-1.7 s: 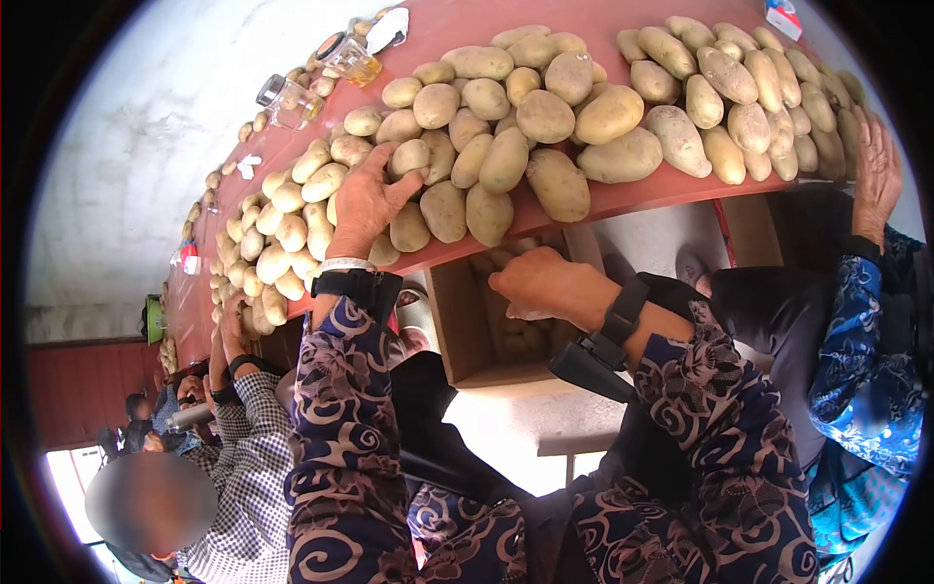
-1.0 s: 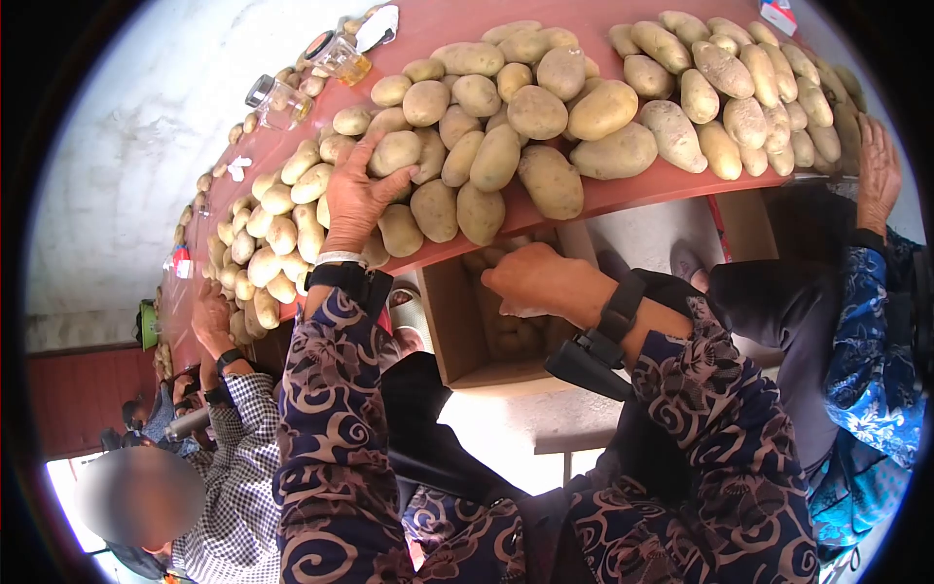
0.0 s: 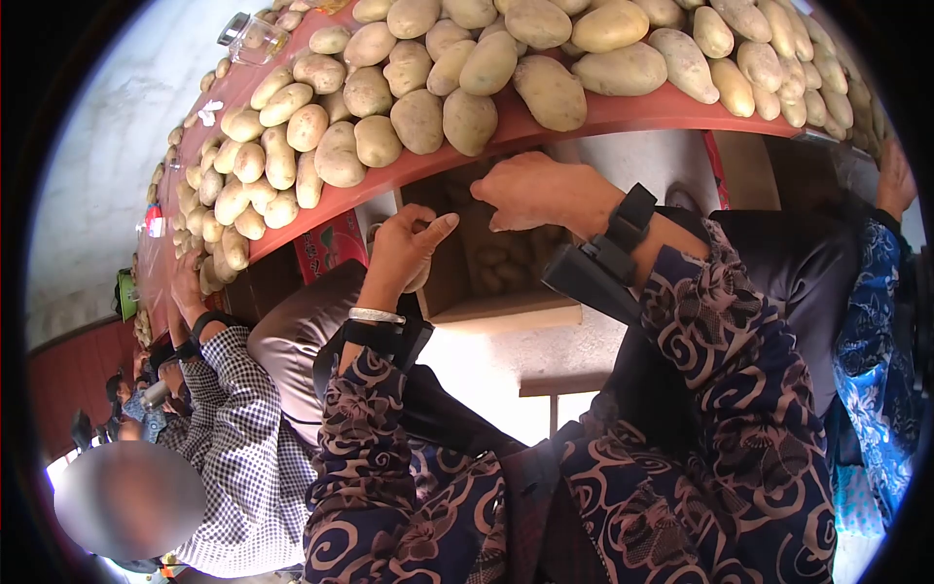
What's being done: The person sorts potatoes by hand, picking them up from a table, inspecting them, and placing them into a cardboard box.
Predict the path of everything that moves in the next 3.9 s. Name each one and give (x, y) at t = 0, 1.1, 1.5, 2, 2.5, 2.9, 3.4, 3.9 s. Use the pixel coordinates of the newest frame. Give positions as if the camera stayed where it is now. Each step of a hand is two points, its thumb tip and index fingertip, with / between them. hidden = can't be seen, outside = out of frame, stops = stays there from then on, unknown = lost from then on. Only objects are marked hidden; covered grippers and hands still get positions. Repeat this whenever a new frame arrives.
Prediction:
large tan potato: (330, 39) (330, 39) (330, 39) (330, 39) (330, 39) (312, 39) (233, 90) (224, 181)
left hand: (453, 222)/(433, 221) (368, 158)/(379, 148) (286, 153)/(314, 143) (249, 164)/(267, 151) (257, 153)/(278, 143) (260, 146)/(277, 137) (235, 155)/(275, 119) (224, 185)/(253, 134)
right hand: (503, 227)/(500, 204) (491, 246)/(487, 220) (469, 274)/(463, 248) (350, 256)/(346, 225) (308, 37)/(316, 11) (348, 38)/(333, 23) (281, 75)/(253, 60) (328, 44)/(321, 21)

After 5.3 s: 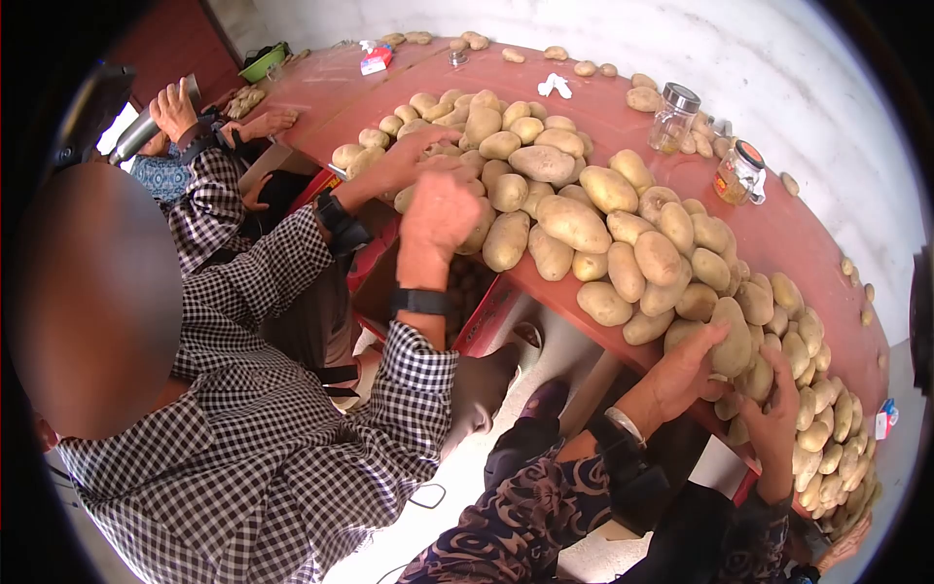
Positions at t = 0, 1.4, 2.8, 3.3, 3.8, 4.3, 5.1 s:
oval yellow potato: (757, 375) (666, 466) hidden hidden hidden hidden hidden
large brownish potato: (754, 302) (754, 302) (691, 352) (682, 337) (694, 341) (697, 409) hidden
oblong yellow potato: hidden (799, 299) (785, 289) (782, 318) (686, 474) hidden hidden
left hand: (721, 320)/(743, 325) (702, 308)/(724, 327) (722, 322)/(728, 321) (704, 309)/(713, 308) (719, 315)/(726, 319) (736, 344)/(733, 353) (729, 344)/(727, 351)
right hand: (738, 403)/(761, 350) (706, 452)/(713, 421) (781, 282)/(789, 267) (790, 332)/(789, 302) (711, 447)/(715, 417) (719, 435)/(742, 384) (784, 381)/(794, 369)

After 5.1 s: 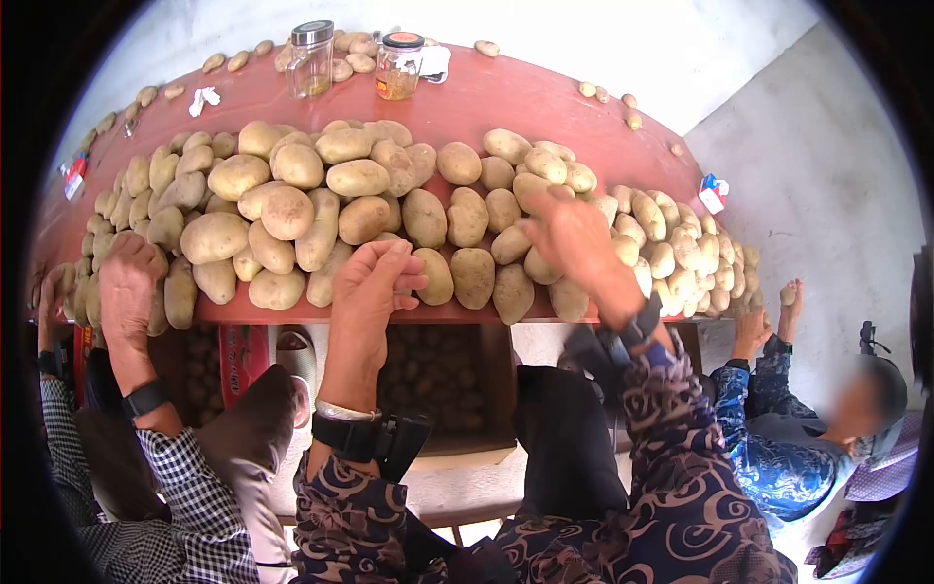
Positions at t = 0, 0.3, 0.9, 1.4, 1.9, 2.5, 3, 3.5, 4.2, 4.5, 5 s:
plump yellow potato: (534, 191) (531, 192) (423, 262) (432, 296) (456, 394) hidden hidden hidden hidden hidden hidden
oblong tan potato: (541, 264) (541, 264) (541, 264) (541, 264) (546, 251) (537, 243) (443, 331) (437, 375) hidden hidden hidden
oval tan potato: hidden hidden hidden hidden (582, 237) (574, 236) (569, 235) (482, 350) hidden hidden hidden
small yellow potato: hidden hidden (544, 162) (529, 188) (561, 203) (561, 203) (561, 203) (561, 203) (565, 199) (549, 230) (474, 370)
left hand: (397, 241)/(408, 248) (405, 242)/(417, 247) (398, 238)/(409, 233) (407, 248)/(423, 253) (477, 362)/(473, 344) (486, 323)/(481, 288) (455, 273)/(460, 283) (471, 304)/(471, 313) unknown
right hand: (521, 228)/(529, 209) (533, 210)/(535, 180) (539, 159)/(546, 136) (533, 211)/(513, 173) (539, 293)/(526, 267) (540, 263)/(531, 223) (563, 249)/(576, 215) (545, 301)/(538, 263) (557, 201)/(580, 200) (557, 243)/(551, 231) (499, 369)/(489, 343)

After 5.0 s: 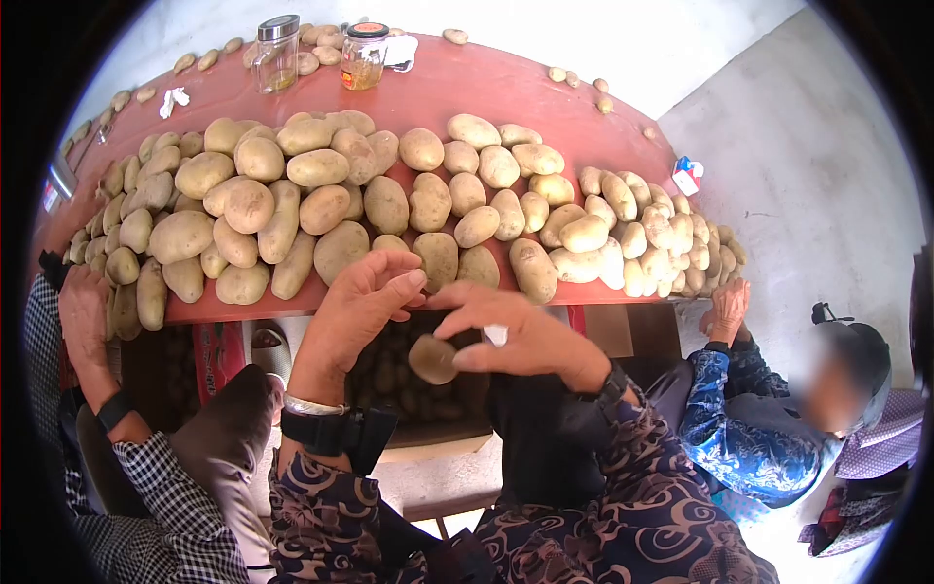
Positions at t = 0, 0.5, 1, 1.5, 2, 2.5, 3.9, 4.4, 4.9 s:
large oval potato: hidden hidden (433, 206) (385, 279) (377, 281) (408, 275) hidden hidden hidden
pale oval potato: (584, 234) (581, 235) (579, 236) (577, 237) (565, 237) (570, 238) (570, 238) hidden hidden
smooth oblong potato: (318, 168) (318, 168) (318, 168) (318, 168) (318, 168) (318, 168) (314, 165) (321, 172) (326, 185)
brown oval potato: (324, 209) (324, 209) (324, 209) (324, 209) (324, 209) (324, 209) (324, 209) (340, 214) (343, 230)
left hand: (417, 273)/(421, 265) (424, 269)/(425, 264) (407, 247)/(405, 234) (371, 244)/(392, 244) (358, 235)/(383, 243) (371, 233)/(410, 234) (285, 235)/(299, 230) (305, 218)/(318, 206) (300, 212)/(320, 196)
right hand: (459, 356)/(448, 330) (539, 156)/(541, 132) (501, 204)/(488, 170) (581, 259)/(574, 215) (566, 261)/(564, 220) (412, 312)/(409, 246) (309, 188)/(328, 152) (314, 172)/(327, 169) (313, 176)/(336, 183)

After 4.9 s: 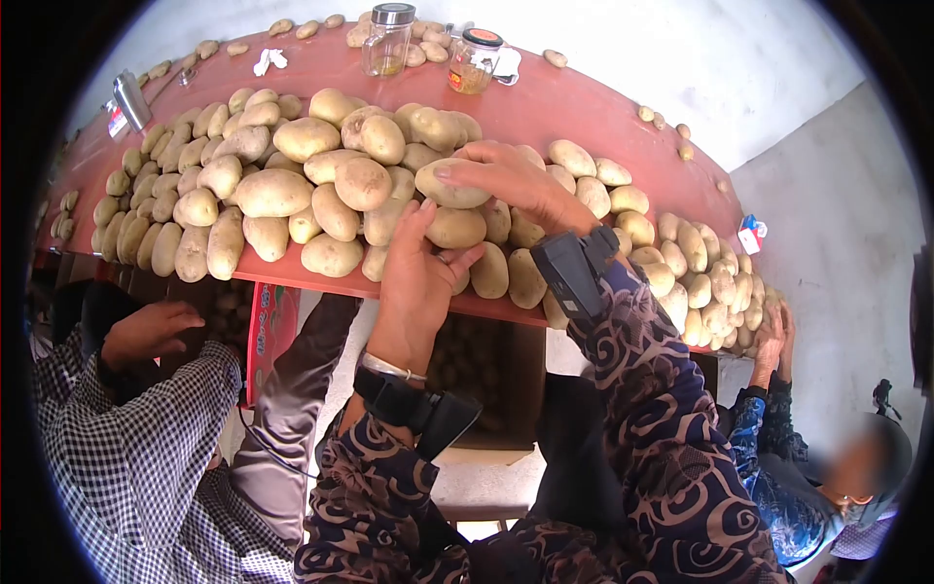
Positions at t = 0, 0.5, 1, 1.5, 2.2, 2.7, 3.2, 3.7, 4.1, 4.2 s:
smooth oblong potato: (452, 182) (492, 194) (529, 332) hidden hidden hidden hidden hidden hidden hidden
brown oval potato: (454, 228) (454, 242) (466, 295) (484, 310) hidden hidden hidden hidden hidden hidden
rounded yellow potato: hidden hidden hidden hidden (446, 127) (406, 126) (490, 379) hidden hidden hidden
left hand: (425, 202)/(439, 191) (428, 222)/(455, 209) (472, 287)/(491, 265) (481, 293)/(498, 277) (366, 205)/(375, 216) (374, 203)/(344, 173) (371, 205)/(354, 172) (331, 197)/(326, 170) (315, 202)/(304, 191) (322, 204)/(307, 192)
right hand: (443, 171)/(456, 182) (495, 181)/(473, 179) (531, 337)/(524, 314) (497, 354)/(487, 307) (432, 136)/(443, 101) (392, 144)/(414, 116) (502, 399)/(478, 354) (453, 286)/(457, 257) (355, 187)/(371, 162) (374, 189)/(382, 165)

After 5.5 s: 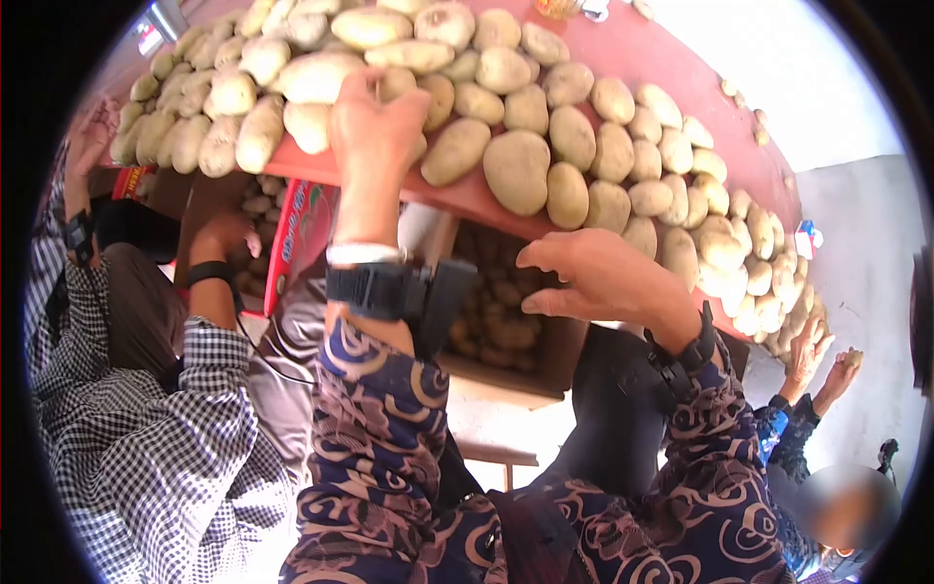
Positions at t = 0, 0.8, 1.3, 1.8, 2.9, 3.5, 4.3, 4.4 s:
long pale speckled potato: (410, 57) (410, 57) (385, 57) (400, 94) (402, 78) (390, 95) (382, 100) (385, 101)
round tan potato: (504, 70) (504, 70) (504, 66) (505, 62) (442, 54) (435, 68) (437, 83) (442, 82)
small tan potato: hidden hidden hidden hidden hidden (573, 107) (488, 311) hidden
left hand: (411, 92)/(377, 70) (351, 88)/(356, 90) (343, 66)/(362, 76) (348, 54)/(391, 58) (339, 54)/(397, 43) (326, 74)/(394, 52) (327, 74)/(396, 50) (333, 70)/(410, 46)
right hand: (537, 299)/(528, 260) (487, 128)/(479, 101) (403, 68)/(397, 29) (493, 60)/(516, 37) (501, 48)/(527, 37) (557, 110)/(553, 92) (542, 271)/(531, 251) (548, 232)/(544, 217)

